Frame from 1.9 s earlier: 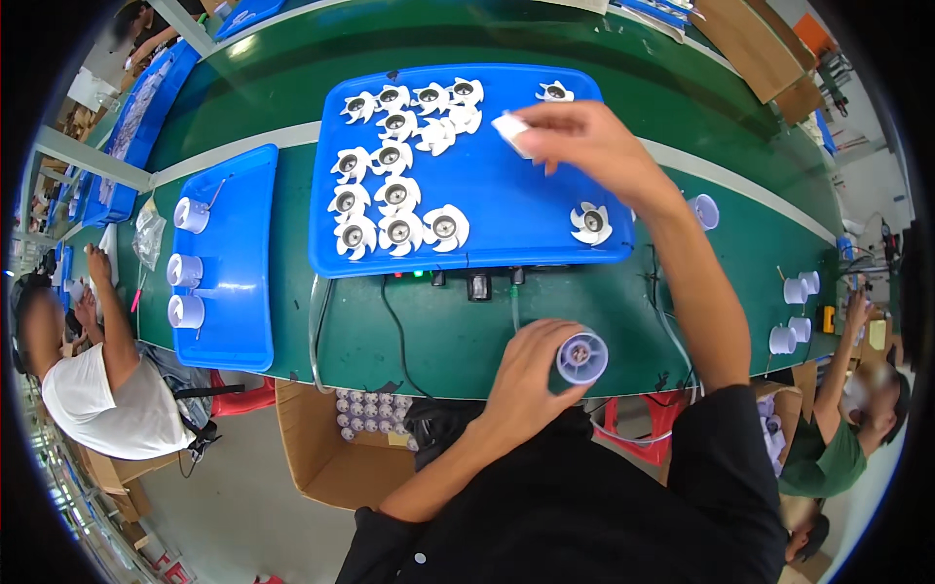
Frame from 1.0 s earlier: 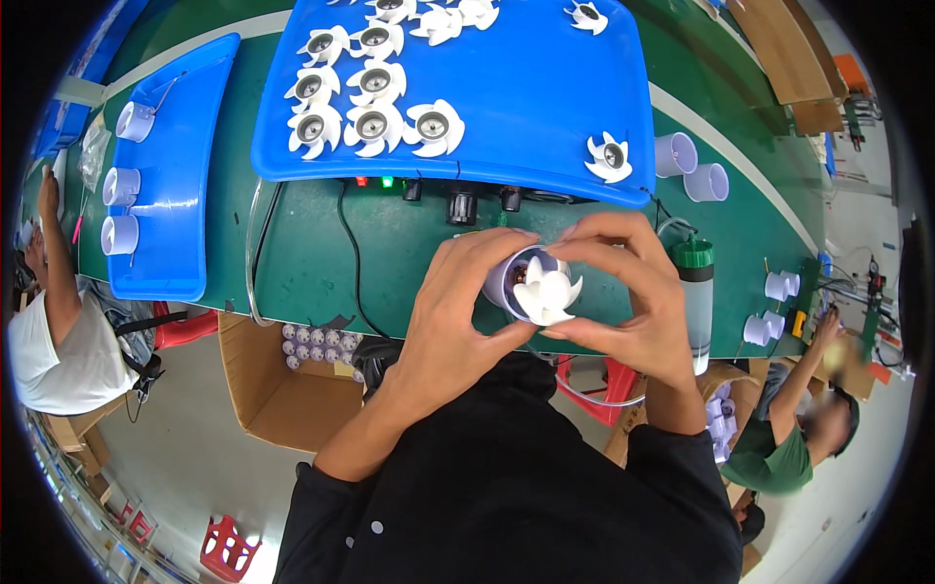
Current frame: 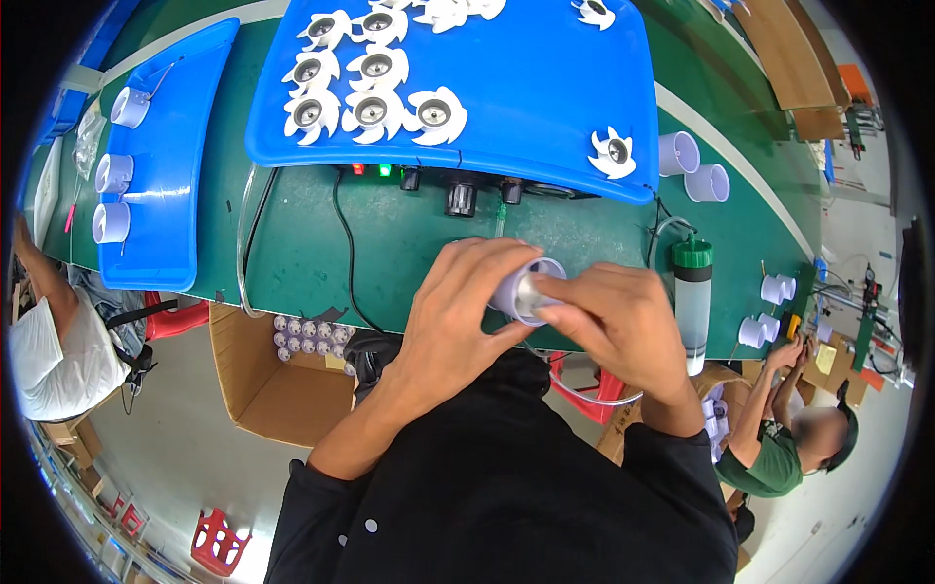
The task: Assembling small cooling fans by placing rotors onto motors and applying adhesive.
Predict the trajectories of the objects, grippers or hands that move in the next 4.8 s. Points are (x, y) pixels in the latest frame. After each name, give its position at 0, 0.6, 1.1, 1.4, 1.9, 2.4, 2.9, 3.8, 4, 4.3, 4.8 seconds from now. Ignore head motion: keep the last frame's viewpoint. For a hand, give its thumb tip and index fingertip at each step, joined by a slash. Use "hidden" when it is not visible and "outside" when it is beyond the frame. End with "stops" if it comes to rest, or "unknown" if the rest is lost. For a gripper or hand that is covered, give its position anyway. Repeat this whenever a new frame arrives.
white fan rotor: (532, 291) (529, 292) (533, 292) (392, 305) (120, 181) (145, 152) hidden hidden hidden hidden hidden
lavender fan motor housing: (529, 289) (524, 293) (528, 295) (422, 299) (125, 185) (136, 182) stops
lavender fan motor housing: hidden hidden hidden hidden hidden hidden hidden (705, 327) (564, 336) (521, 308) (546, 311)
lavender fan motor housing: hidden hidden hidden hidden hidden hidden hidden (713, 272) (581, 282) (572, 254) (572, 254)
lavender fan motor housing: hidden hidden hidden hidden hidden hidden hidden (747, 279) (625, 301) (602, 305) (602, 305)
adhesive syringe with green cap: (692, 304) (692, 304) (692, 304) (692, 304) (692, 304) (692, 304) (692, 304) (692, 304) (692, 304) (692, 304) (765, 354)
left hand: (524, 318)/(533, 249) (512, 321)/(526, 254) (515, 321)/(531, 256) (440, 312)/(390, 241) (140, 193)/(95, 190) (369, 277)/(379, 275) (444, 288)/(462, 284) (448, 300)/(459, 282) (527, 346)/(523, 265) (524, 339)/(529, 241) (540, 338)/(552, 258)
right hand: (538, 305)/(571, 315) (553, 303)/(583, 326) (550, 292)/(580, 317) (612, 277)/(622, 308) (535, 295)/(547, 296) (651, 270)/(652, 269) (759, 342)/(777, 335) (729, 328)/(731, 300) (585, 330)/(592, 306) (627, 313)/(647, 279) (757, 336)/(789, 316)

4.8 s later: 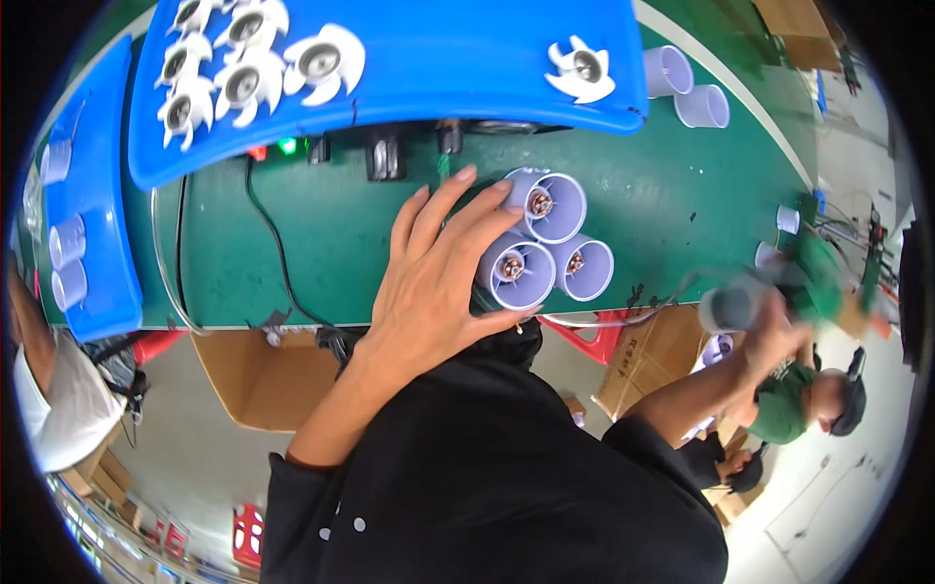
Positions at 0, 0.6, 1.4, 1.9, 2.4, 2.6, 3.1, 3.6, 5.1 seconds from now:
adhesive syringe with green cap: (774, 296) (710, 280) (696, 314) (693, 324) (675, 353) (675, 347) (716, 292) (707, 304) (719, 291)
left hand: (515, 302)/(512, 209) (519, 298)/(515, 233) (518, 298)/(518, 233) (523, 297)/(521, 231) stops
right hand: (766, 279)/(799, 255) (810, 437)/(832, 204) (766, 501)/(831, 282) (750, 512)/(815, 336) (713, 541)/(804, 392) (718, 537)/(802, 368) (791, 460)/(847, 255) (774, 475)/(838, 258) (795, 457)/(852, 265)

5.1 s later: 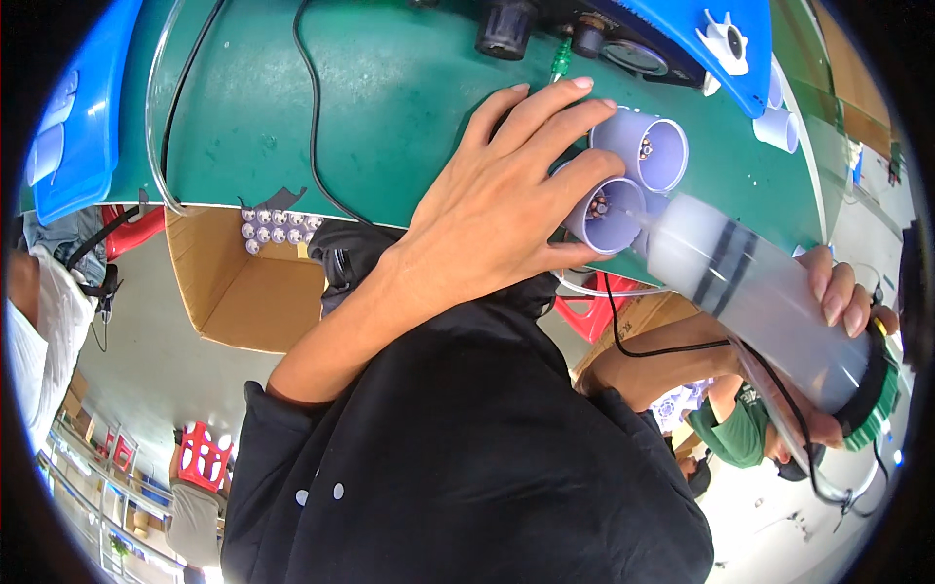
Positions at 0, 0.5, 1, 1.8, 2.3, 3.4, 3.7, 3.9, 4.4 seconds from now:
adhesive syringe with green cap: (767, 304) (778, 259) (774, 252) (772, 251) (778, 249) (767, 312) (771, 304) (775, 308) (770, 289)
left hand: (576, 243)/(615, 174) (563, 246)/(624, 189) stops
right hand: (798, 478)/(885, 324) (825, 406)/(874, 271) (824, 404)/(881, 263) (822, 399)/(879, 259) (820, 410)/(885, 261) (798, 399)/(833, 290) (805, 366)/(827, 276) (803, 370)/(832, 281) (805, 343)/(824, 266)

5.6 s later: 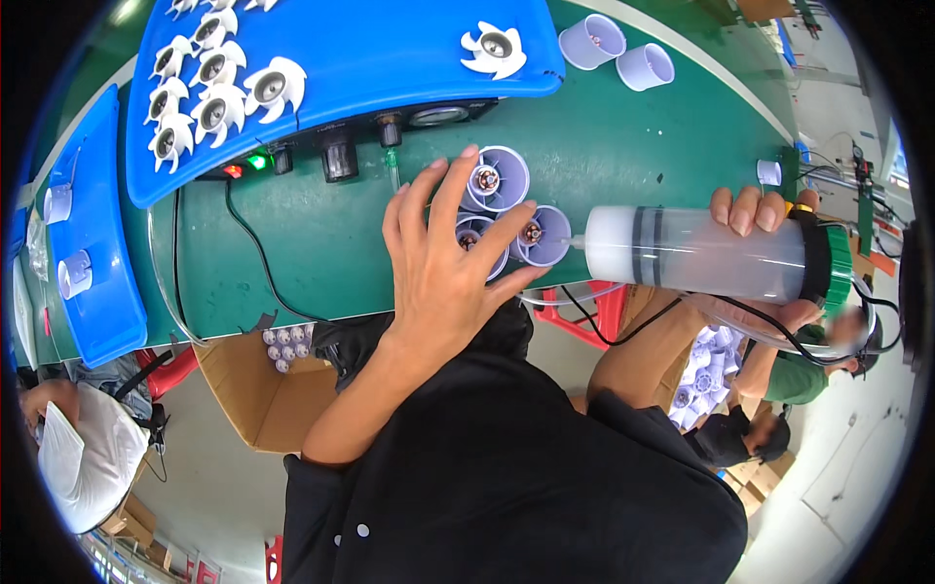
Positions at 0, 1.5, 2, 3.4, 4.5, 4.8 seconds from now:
lavender fan motor housing: (475, 245) (475, 245) (475, 245) (417, 230) (415, 233) (379, 234)
lavender fan motor housing: (541, 235) hidden (545, 233) (519, 240) stops
adhesive syringe with green cap: (711, 254) (697, 242) (721, 248) hidden (667, 202) (667, 202)
white fan rotor: outside outside outside outside (342, 1) (380, 86)
right hand: (807, 353)/(810, 187) (794, 353)/(790, 156) (811, 371)/(824, 182) outside (420, 24)/outside (465, 98)/(455, 84)

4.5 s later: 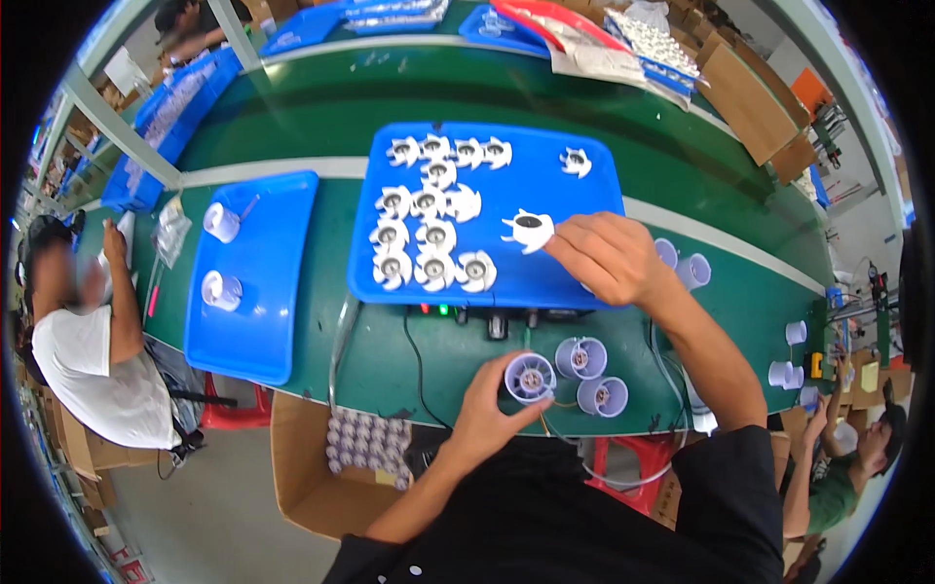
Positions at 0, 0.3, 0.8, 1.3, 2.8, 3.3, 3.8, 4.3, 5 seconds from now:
lavender fan motor housing: (530, 378) (518, 373) (507, 364) (524, 376) (523, 390) (479, 390) (213, 320) stops
white fan rotor: (529, 229) (547, 292) (554, 327) (526, 374) (522, 385) (479, 389) (210, 319) (201, 315) (201, 315)
white fan rotor: (597, 271) (597, 271) (597, 271) (597, 271) (597, 271) (597, 271) (597, 271) (597, 271) (554, 249)
left hand: (544, 401)/(524, 356) (537, 394)/(513, 339) (519, 387)/(494, 331) (522, 399)/(514, 345) (520, 411)/(516, 357) (477, 418)/(468, 357) (226, 328)/(191, 311) (533, 398)/(534, 369) (574, 393)/(570, 346)
right hand: (565, 255)/(555, 239) (584, 306)/(582, 299) (584, 334)/(579, 326) (538, 368)/(546, 361) (548, 388)/(566, 407) (594, 392)/(620, 404) (584, 396)/(601, 408) (582, 276)/(595, 270) (588, 266)/(584, 260)

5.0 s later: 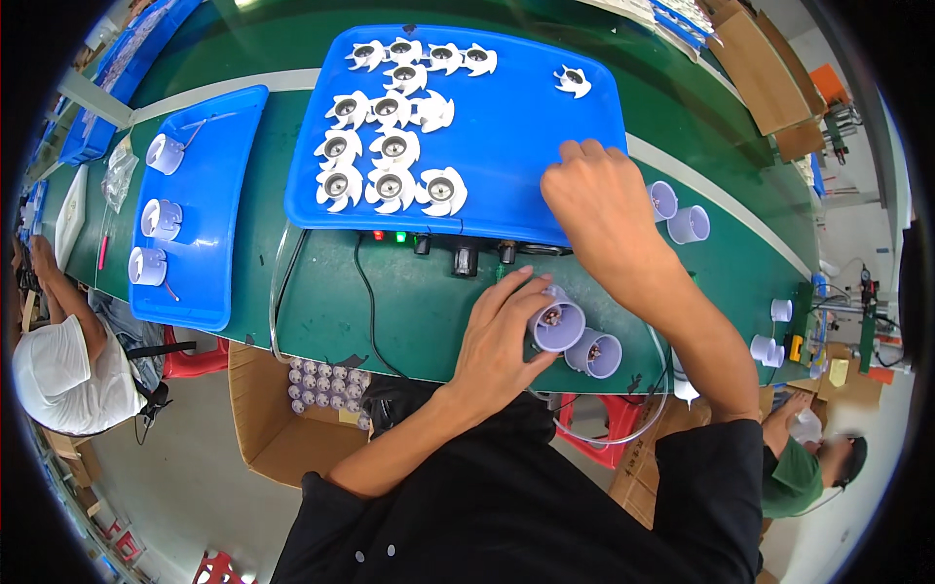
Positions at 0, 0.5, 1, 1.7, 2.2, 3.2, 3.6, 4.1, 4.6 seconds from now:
lavender fan motor housing: (555, 323) (538, 335) (533, 332) (514, 331) (526, 326) (544, 336) (544, 343) (495, 345) (166, 259)
white fan rotor: (538, 176) (501, 152) (497, 143) stops
white fan rotor: (432, 111) (432, 111) (428, 106) (553, 274) (531, 327) (544, 335) (544, 340) (495, 343) (161, 256)
left hand: (549, 348)/(549, 295) (536, 362)/(534, 303) (538, 357)/(528, 301) (522, 357)/(504, 291) (524, 349)/(525, 287) (534, 361)/(546, 301) (532, 370)/(545, 306) (503, 373)/(488, 304) (178, 260)/(149, 252)
right hand: (578, 203)/(574, 196) (527, 183)/(531, 171) (443, 102)/(453, 104) (589, 279)/(595, 280) (554, 326)/(557, 317) (571, 343)/(601, 357) (567, 370)/(587, 371) (596, 366)/(611, 361) (622, 334)/(624, 340)

